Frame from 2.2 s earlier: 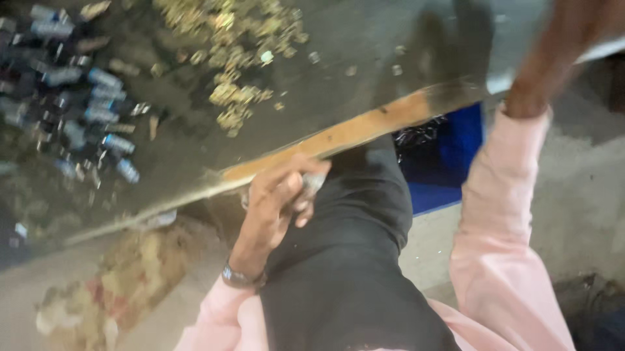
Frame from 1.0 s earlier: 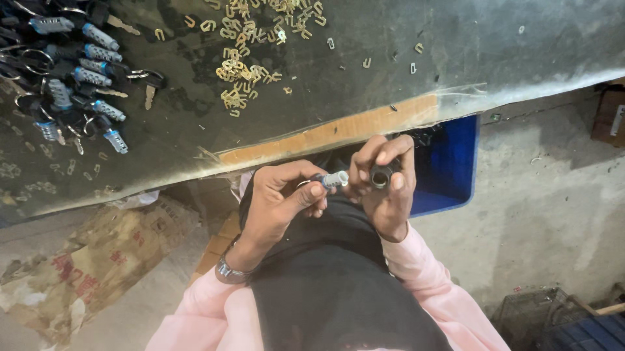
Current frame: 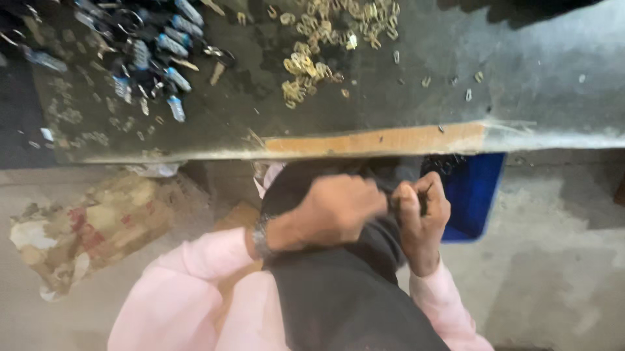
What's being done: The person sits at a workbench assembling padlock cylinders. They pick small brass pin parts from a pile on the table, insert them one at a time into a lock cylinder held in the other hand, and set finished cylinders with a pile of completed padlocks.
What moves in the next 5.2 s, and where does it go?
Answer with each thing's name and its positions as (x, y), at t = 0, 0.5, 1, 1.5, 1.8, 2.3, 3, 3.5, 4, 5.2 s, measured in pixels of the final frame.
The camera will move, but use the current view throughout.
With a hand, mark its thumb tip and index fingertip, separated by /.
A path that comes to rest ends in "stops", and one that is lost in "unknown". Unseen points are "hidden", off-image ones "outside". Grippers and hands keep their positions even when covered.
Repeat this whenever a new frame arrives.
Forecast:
silver and blue lock cylinder with keys: (177, 36) (180, 54) (398, 180) (409, 192) (392, 181) (402, 175) (392, 176) (391, 196) (385, 155) (395, 190)
small brass U-shaped clip: hidden hidden hidden hidden (374, 179) (390, 172) (399, 169) hidden hidden hidden
left hand: (375, 211)/(380, 205) (217, 60)/(214, 51) (316, 153)/(301, 114) (319, 173)/(317, 168) (363, 175)/(366, 165) (380, 174)/(385, 164) (391, 175)/(396, 166) (389, 200)/(397, 182) (371, 163)/(395, 149) (384, 192)/(380, 181)
right hand: (405, 183)/(404, 195) (449, 186)/(453, 179) (382, 174)/(365, 178) (394, 191)/(392, 191) (381, 191)/(383, 173) (408, 186)/(389, 167) (394, 183)/(402, 183) (446, 169)/(461, 156) unknown

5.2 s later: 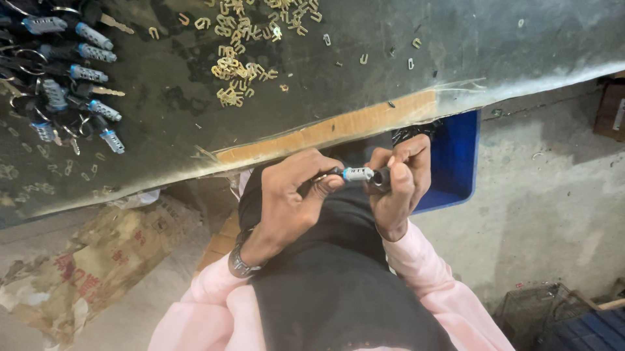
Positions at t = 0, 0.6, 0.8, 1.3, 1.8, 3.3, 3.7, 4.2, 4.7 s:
silver and blue lock cylinder with keys: hidden hidden hidden hidden (90, 114) (365, 163) (364, 168) (345, 161) (352, 165)
small brass U-shaped clip: hidden hidden hidden hidden hidden (309, 165) (333, 160) (336, 158) (348, 161)
left hand: (344, 179)/(337, 169) (352, 186)/(354, 178) (348, 188)/(361, 175) (116, 143)/outside (106, 112)/(82, 109) (301, 167)/(297, 163) (327, 161)/(330, 150) (328, 164)/(325, 155) (342, 169)/(339, 161)
right hand: (401, 161)/(400, 159) (375, 154)/(376, 165) (388, 158)/(386, 170) (453, 150)/(456, 138) (317, 179)/(318, 163) (354, 182)/(370, 156) (356, 185)/(371, 165) (343, 179)/(355, 162) (345, 185)/(362, 164)

